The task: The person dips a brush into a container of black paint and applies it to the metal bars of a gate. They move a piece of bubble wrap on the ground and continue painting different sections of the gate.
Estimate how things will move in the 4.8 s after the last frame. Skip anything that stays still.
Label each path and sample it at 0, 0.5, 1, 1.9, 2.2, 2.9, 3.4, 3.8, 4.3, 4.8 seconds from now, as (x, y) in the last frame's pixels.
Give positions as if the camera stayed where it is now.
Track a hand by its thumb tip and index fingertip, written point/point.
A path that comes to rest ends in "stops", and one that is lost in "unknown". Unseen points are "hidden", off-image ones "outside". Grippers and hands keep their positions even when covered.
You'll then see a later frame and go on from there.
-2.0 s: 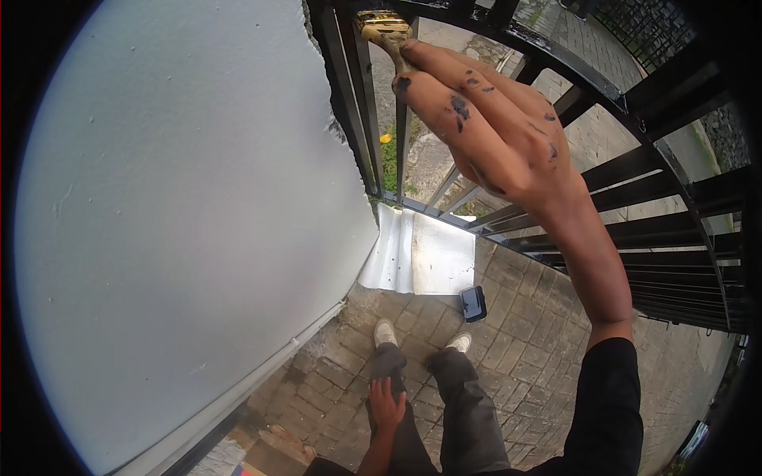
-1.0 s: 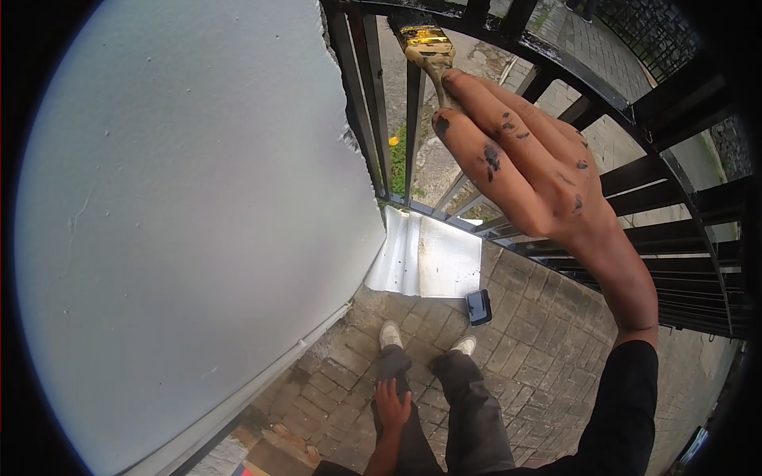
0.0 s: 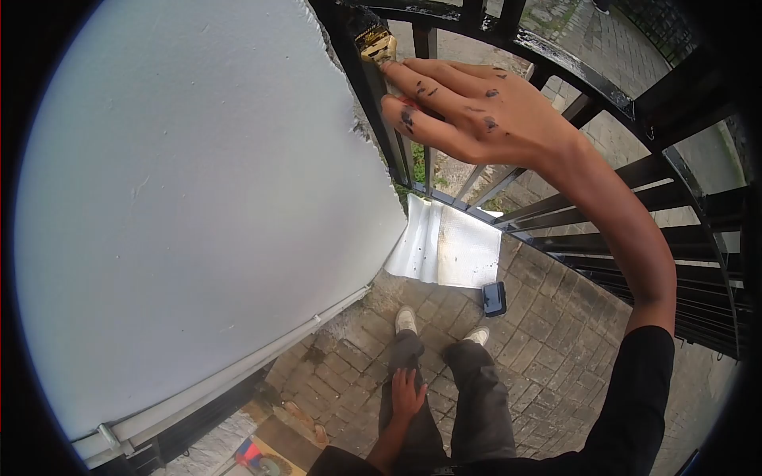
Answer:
paintbrush with red-tipped wooden handle: (386, 59) (397, 61) (393, 76) (444, 58) (412, 73) (405, 69) (403, 88) (420, 52) (428, 57) (392, 73)
left hand: (425, 386)/(414, 371) (436, 390)/(427, 376) (463, 409)/(459, 395) (456, 409)/(453, 395) stops
right hand: (418, 114)/(408, 102) (428, 117)/(414, 107) (427, 125)/(411, 120) (460, 83)/(472, 62) (432, 93)/(441, 70) (428, 93)/(431, 68) (427, 119)/(419, 97) (439, 79)/(453, 58) (449, 80)/(459, 56) (411, 123)/(405, 114)

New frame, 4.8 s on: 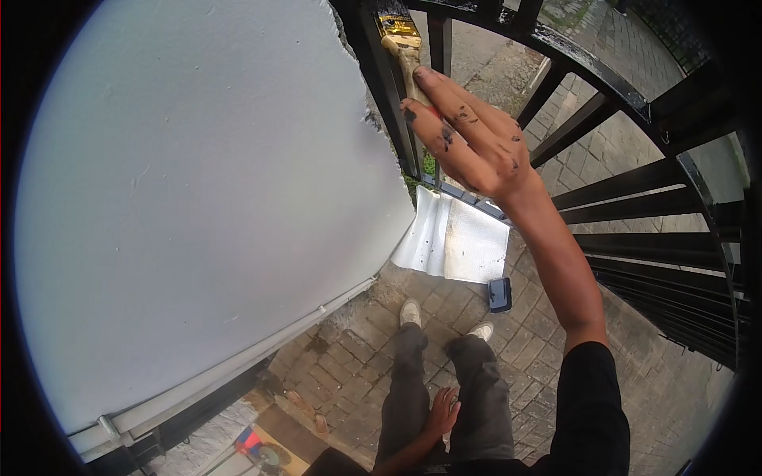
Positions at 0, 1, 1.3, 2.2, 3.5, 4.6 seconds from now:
paintbrush with red-tipped wooden handle: (407, 62) (452, 13) (452, 8) (444, 25) (467, 82) (528, 315)
right hand: (425, 114)/(420, 104) (478, 32)/(494, 1) (463, 21)/outside (464, 52)/(477, 21) (488, 104)/(502, 88) (536, 319)/(540, 318)

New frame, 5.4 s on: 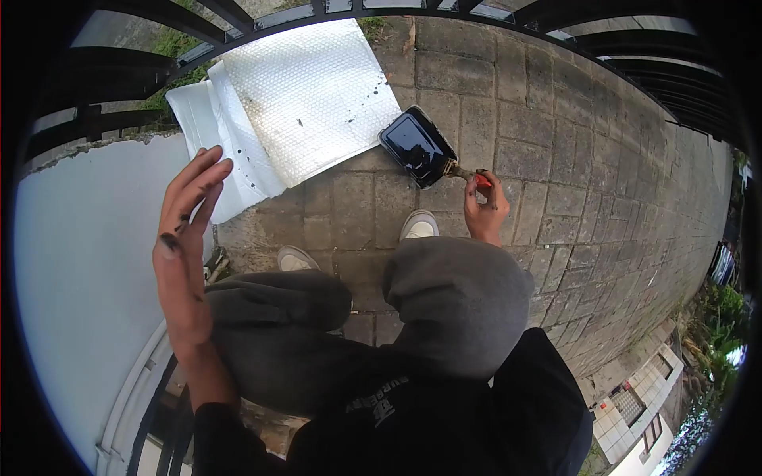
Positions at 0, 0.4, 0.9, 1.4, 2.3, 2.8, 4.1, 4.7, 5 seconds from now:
paintbrush with red-tipped wooden handle: (460, 173) (454, 164) (647, 11) hidden hidden hidden hidden hidden hidden
left hand: (159, 240)/(222, 167) (281, 250)/(312, 221) (214, 474)/(182, 445) (277, 452)/(233, 420) unknown
right hand: (470, 179)/(482, 172) (485, 180)/(478, 174) unknown

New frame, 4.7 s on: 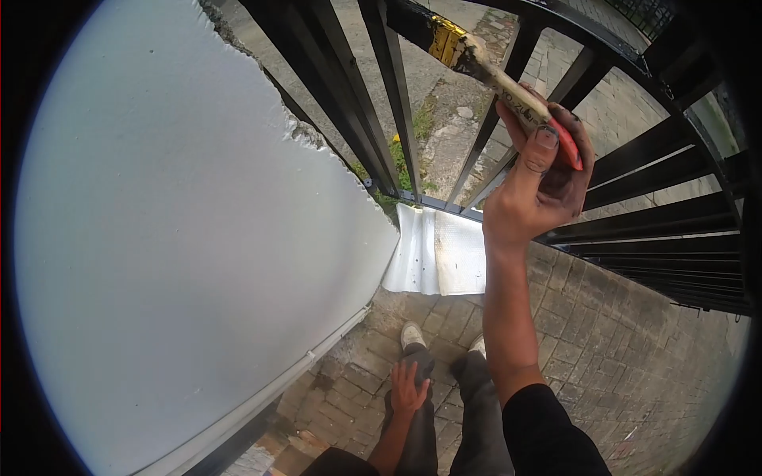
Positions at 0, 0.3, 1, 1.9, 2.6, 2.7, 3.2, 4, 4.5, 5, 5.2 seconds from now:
paintbrush with red-tipped wooden handle: (482, 68) (467, 74) (437, 67) (451, 64) (451, 64) (455, 65) (448, 77) (477, 153) (460, 100) (454, 87) (454, 136)
left hand: (427, 382)/(415, 364) (427, 382)/(416, 364) (423, 387)/(415, 373) (431, 387)/(424, 368) stops
right hand: (545, 135)/(562, 109) (533, 127)/(517, 121) (479, 116)/(457, 107) (488, 113)/(470, 106) (493, 106)/(476, 100) (496, 107)/(478, 102) (488, 112)/(474, 110) (523, 188)/(517, 172) (497, 131)/(514, 113) (493, 134)/(513, 109) (481, 161)/(495, 145)

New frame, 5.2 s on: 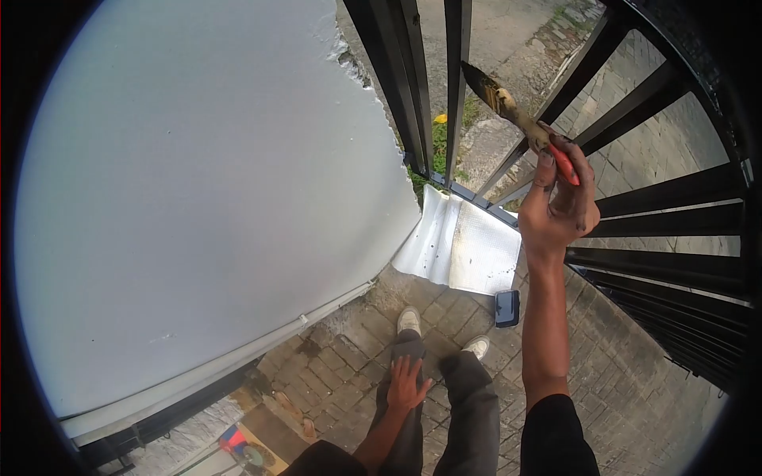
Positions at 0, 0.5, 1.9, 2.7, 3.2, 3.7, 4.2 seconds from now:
paintbrush with red-tipped wooden handle: (517, 114) (515, 66) (485, 46) outside outside hidden outside
left hand: (429, 380)/(419, 360) (430, 380)/(419, 360) (426, 382)/(415, 362) (360, 387)/(355, 376) (348, 383)/(342, 373) (351, 385)/(346, 374) (423, 389)/(426, 373)
right hand: (540, 149)/(560, 135) (547, 102)/(564, 80) (509, 117)/(501, 97) outside outside unknown

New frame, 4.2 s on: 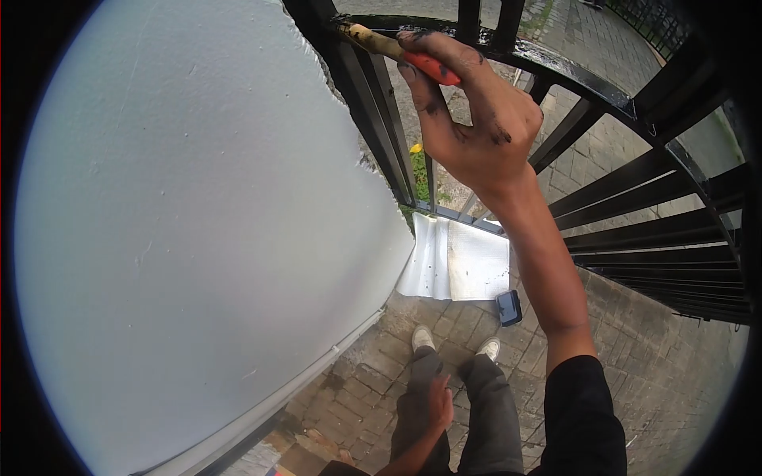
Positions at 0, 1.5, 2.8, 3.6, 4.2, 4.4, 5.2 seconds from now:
paintbrush with red-tipped wooden handle: (383, 45) (550, 302) (517, 321) (523, 322) (522, 322) (523, 323) (530, 320)
left hand: (448, 389)/(447, 375) (486, 341)/(493, 337) (474, 321)/(479, 314) (479, 322)/(484, 314) (479, 319)/(481, 312) (484, 319)/(485, 311) (504, 284)/(496, 275)
right hand: (413, 70)/(415, 40) (566, 303)/(568, 299) (519, 322)/(525, 321) (524, 324)/(529, 324) (523, 325)/(529, 325) (524, 327)/(529, 326) (538, 326)/(537, 325)

